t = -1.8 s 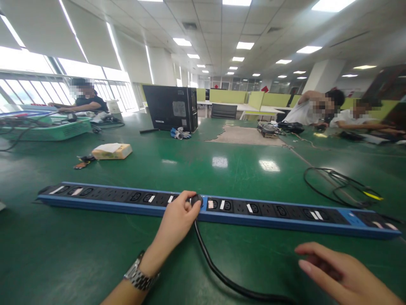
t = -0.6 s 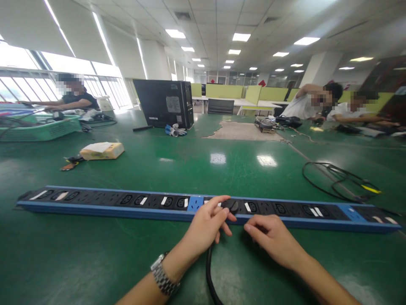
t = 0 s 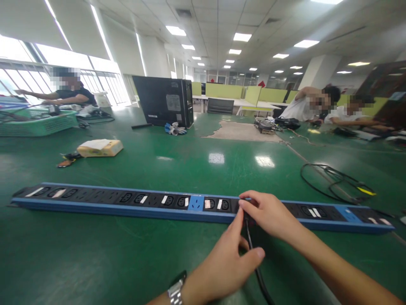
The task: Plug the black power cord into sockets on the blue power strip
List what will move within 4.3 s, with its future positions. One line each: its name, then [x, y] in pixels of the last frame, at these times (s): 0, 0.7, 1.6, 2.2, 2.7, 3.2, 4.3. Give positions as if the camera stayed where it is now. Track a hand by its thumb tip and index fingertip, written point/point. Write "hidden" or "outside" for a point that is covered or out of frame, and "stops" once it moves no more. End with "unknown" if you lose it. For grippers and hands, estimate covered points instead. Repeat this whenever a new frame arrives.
black power cord with plug: [249, 240] [274, 239] [259, 247] [258, 248] [255, 248] [259, 249] [335, 244]
left hand: [262, 252]/[253, 215] [230, 219]/[226, 199] stops
right hand: [242, 200]/[238, 200] [243, 194]/[237, 200] [238, 194]/[238, 200] [241, 197]/[242, 202] [238, 197]/[239, 202] [241, 194]/[240, 197] [295, 199]/[298, 205]

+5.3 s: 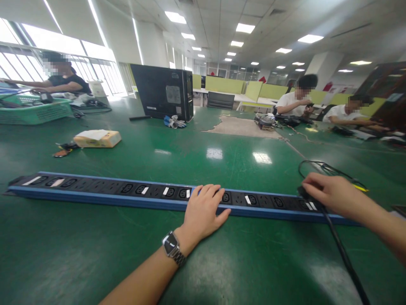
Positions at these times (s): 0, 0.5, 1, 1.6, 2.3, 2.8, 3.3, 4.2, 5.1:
black power cord with plug: [335, 235] [366, 239] [396, 244] [396, 244] [377, 239] [381, 249] [365, 233] [329, 227] [266, 229]

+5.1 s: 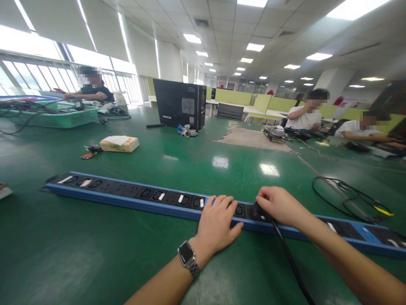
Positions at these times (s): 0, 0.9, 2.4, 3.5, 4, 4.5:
black power cord with plug: [284, 246] [265, 249] [267, 243] [204, 246] [213, 248] [214, 251]
left hand: [243, 224]/[239, 204] [242, 222]/[241, 206] [244, 222]/[244, 216] [206, 201]/[201, 198] [210, 202]/[213, 198] [215, 205]/[215, 202]
right hand: [257, 197]/[258, 205] [250, 202]/[251, 202] [265, 194]/[266, 195] [271, 205]/[268, 208] stops

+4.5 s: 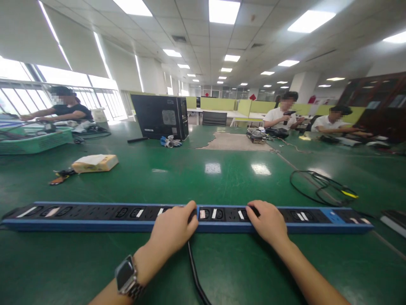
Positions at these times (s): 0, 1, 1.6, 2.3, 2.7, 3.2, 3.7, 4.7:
black power cord with plug: [192, 263] [148, 265] [125, 288] [137, 276] [132, 266] [169, 255] [192, 256] [244, 257]
left hand: [194, 214]/[195, 211] [127, 186]/[126, 181] [152, 211]/[154, 209] [152, 209]/[152, 209] [151, 211]/[152, 209] [182, 199]/[179, 205] [195, 208]/[194, 210] [238, 208]/[237, 209]

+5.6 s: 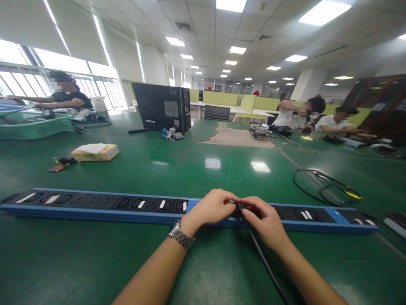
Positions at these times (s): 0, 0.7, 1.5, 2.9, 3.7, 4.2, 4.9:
black power cord with plug: [257, 246] [254, 245] [260, 241] [248, 245] [287, 241] [330, 248] [344, 250]
left hand: [234, 206]/[241, 206] [236, 211]/[239, 204] [238, 208]/[240, 202] [229, 210]/[236, 202] [228, 205]/[230, 203] stops
right hand: [243, 211]/[239, 203] [243, 213]/[238, 203] [247, 207]/[241, 200] [240, 210]/[237, 207] [258, 191]/[257, 189] [290, 206]/[287, 205] [304, 198]/[301, 194]

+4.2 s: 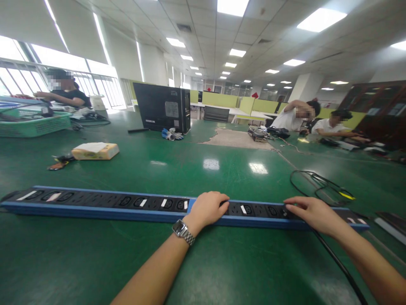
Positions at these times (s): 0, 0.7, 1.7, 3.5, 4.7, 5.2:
black power cord with plug: [325, 245] [337, 246] [369, 247] [372, 252] [383, 251] [375, 248]
right hand: [288, 205]/[285, 205] [301, 197]/[299, 194] [325, 208]/[322, 207] [334, 203]/[329, 199] [330, 209]/[329, 211] [328, 208]/[322, 209]

